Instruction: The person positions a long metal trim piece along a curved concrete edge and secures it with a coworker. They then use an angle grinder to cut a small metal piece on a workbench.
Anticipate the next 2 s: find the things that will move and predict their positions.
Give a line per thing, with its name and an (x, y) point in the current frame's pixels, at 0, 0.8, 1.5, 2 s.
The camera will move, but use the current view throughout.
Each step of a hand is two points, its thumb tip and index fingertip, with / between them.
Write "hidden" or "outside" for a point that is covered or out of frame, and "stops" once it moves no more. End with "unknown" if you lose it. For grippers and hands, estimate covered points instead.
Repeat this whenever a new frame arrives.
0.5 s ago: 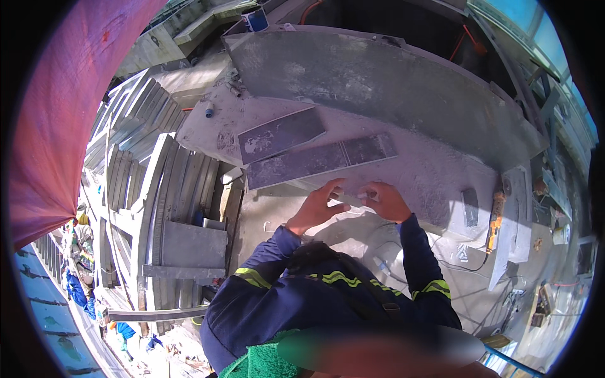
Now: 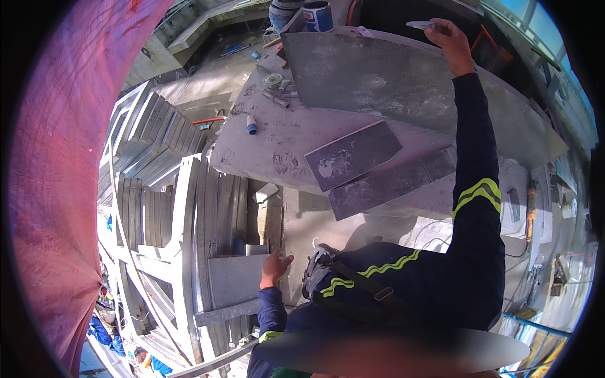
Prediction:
left hand: (294, 258)/(282, 250) (256, 283)/(251, 287) (250, 251)/(247, 256) (240, 216)/(238, 219)
right hand: (429, 28)/(429, 20) outside unknown

